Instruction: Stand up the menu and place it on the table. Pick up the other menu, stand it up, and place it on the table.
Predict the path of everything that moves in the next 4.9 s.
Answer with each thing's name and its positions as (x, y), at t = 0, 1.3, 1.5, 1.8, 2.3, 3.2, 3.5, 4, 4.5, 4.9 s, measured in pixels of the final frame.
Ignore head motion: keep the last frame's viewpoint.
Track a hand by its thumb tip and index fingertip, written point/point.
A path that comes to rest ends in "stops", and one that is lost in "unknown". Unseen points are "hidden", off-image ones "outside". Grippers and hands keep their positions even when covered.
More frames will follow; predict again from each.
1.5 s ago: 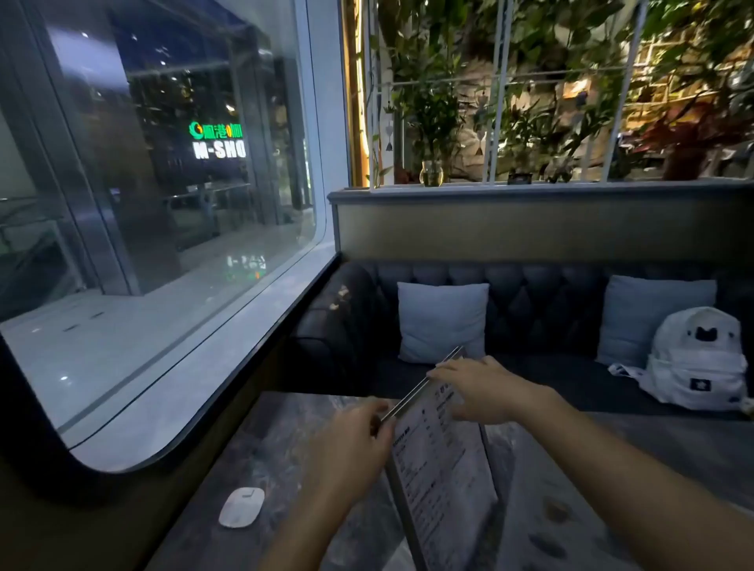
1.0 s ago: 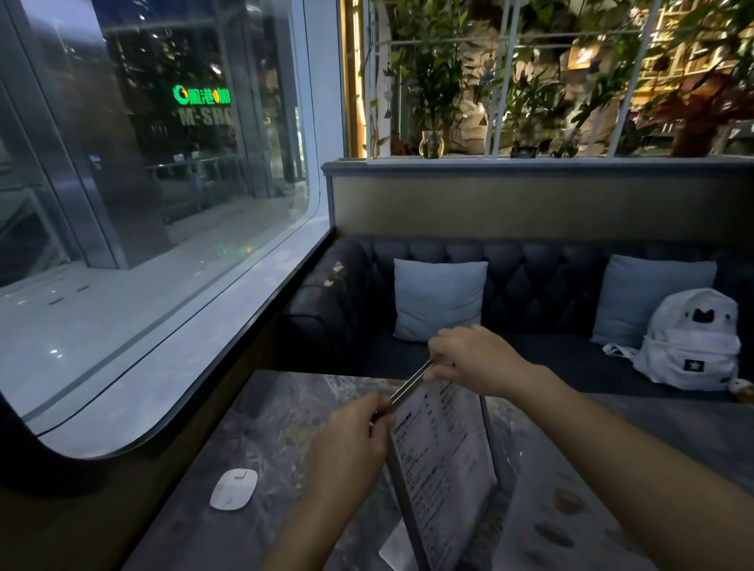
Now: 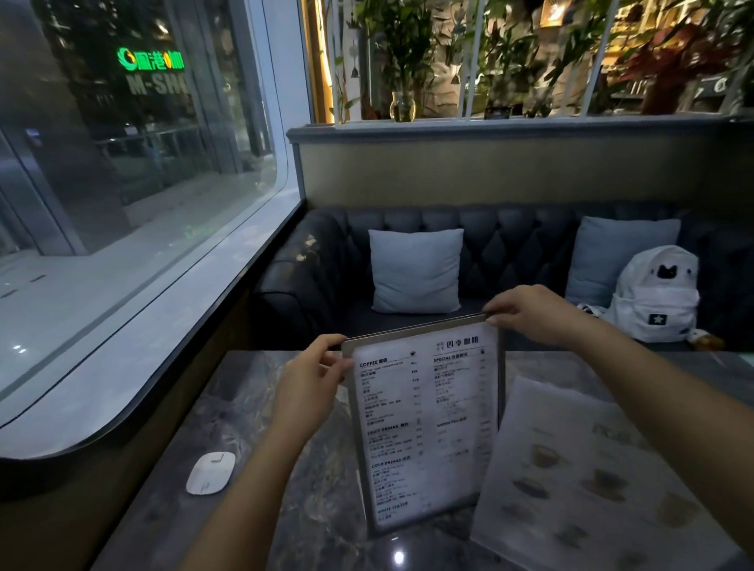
drink picture menu in acrylic stand: (595, 483) (595, 483) (595, 483) (595, 483) (595, 483) (630, 512) (663, 490) (654, 441) (649, 447) (650, 450)
left hand: (350, 357)/(347, 337) (353, 360)/(360, 355) (358, 357)/(354, 349) (387, 363)/(363, 343) (500, 418)/(503, 410) (505, 486)/(505, 508) (543, 484)/(546, 504) (558, 445)/(568, 450) (563, 451)/(580, 456) (546, 460)/(552, 458)
right hand: (485, 319)/(479, 317) (496, 323)/(498, 323) (499, 321)/(500, 318) (535, 293)/(534, 287) outside (722, 533)/(721, 535) (752, 497)/(752, 499) (736, 448)/(733, 449) (738, 460)/(737, 469) (720, 529)/(717, 534)

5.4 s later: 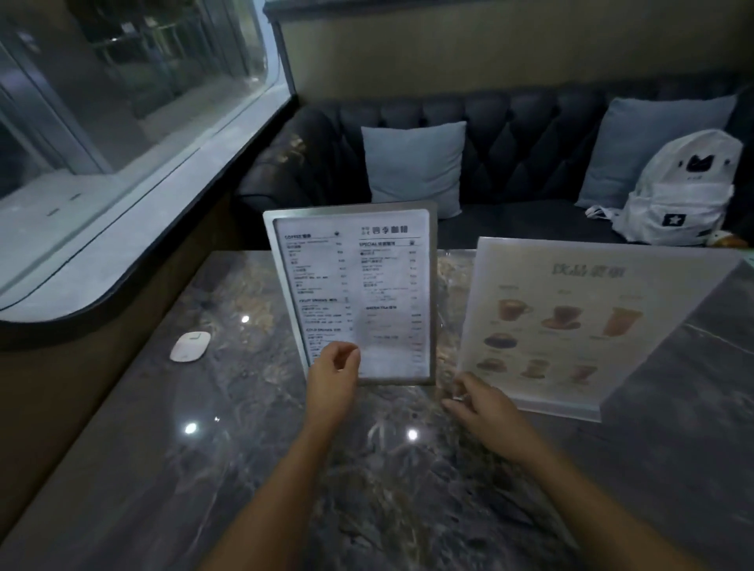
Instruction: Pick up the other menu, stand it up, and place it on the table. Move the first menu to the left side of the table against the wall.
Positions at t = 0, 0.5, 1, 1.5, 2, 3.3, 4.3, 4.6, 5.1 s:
gray-framed text menu: (357, 297) (359, 296) (355, 295) (344, 309) (342, 309) (93, 442) outside outside outside
left hand: (356, 350)/(360, 352) (288, 342)/(273, 331) (297, 328)/(310, 333) (283, 338)/(292, 346) (277, 336)/(300, 344) (15, 530)/(61, 515) outside outside outside
right hand: (443, 398)/(447, 387) (398, 360)/(435, 326) (395, 345)/(431, 320) (411, 355)/(411, 361) (418, 334)/(401, 328) (217, 405)/(200, 417) (89, 437)/(79, 454) (118, 459)/(123, 449) (150, 474)/(162, 458)

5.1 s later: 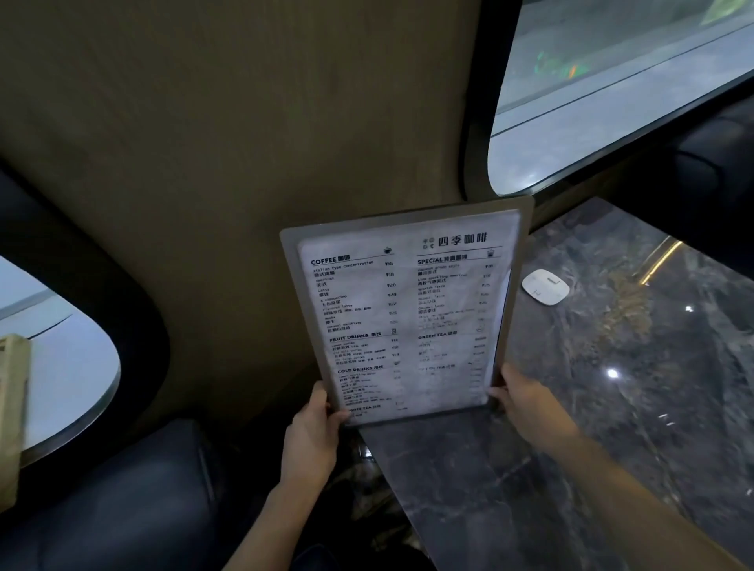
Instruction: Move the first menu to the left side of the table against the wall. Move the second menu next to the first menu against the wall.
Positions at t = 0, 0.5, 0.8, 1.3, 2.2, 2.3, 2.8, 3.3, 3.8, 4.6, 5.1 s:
gray-framed text menu: (410, 318) (397, 291) (387, 280) (381, 271) (352, 276) stops
drink picture menu in acrylic stand: outside outside outside outside outside outside outside outside outside outside (593, 263)
left hand: (344, 405)/(336, 386) (352, 390)/(336, 372) (349, 380)/(331, 360) (353, 377)/(336, 359) (498, 445)/(484, 430) (566, 454)/(552, 436) outside outside outside (705, 346)/outside (521, 255)/(534, 258)
right hand: (489, 388)/(495, 379) (486, 351)/(486, 346) (474, 334)/(476, 329) (468, 322)/(470, 317) (643, 448)/(646, 426) (711, 495)/(713, 471) outside unknown

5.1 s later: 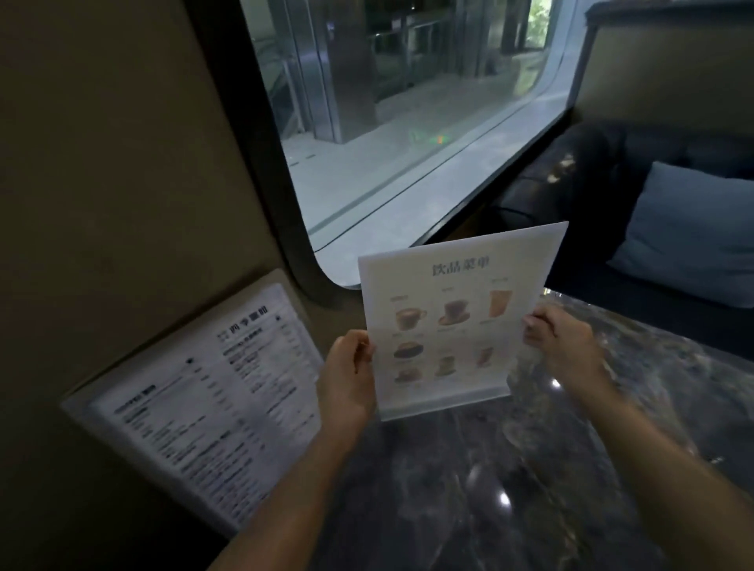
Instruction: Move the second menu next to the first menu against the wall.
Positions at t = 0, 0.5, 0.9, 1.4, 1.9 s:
drink picture menu in acrylic stand: (452, 321) (428, 297) (411, 302) (395, 297) (381, 297)
left hand: (365, 348)/(376, 349) (345, 321)/(354, 315) (336, 323)/(344, 319) (324, 273)/(315, 262) (313, 278)/(304, 265)
right hand: (527, 317)/(520, 320) (480, 270)/(474, 276) (449, 264)/(446, 263) (436, 240)/(430, 254) (413, 235)/(406, 254)

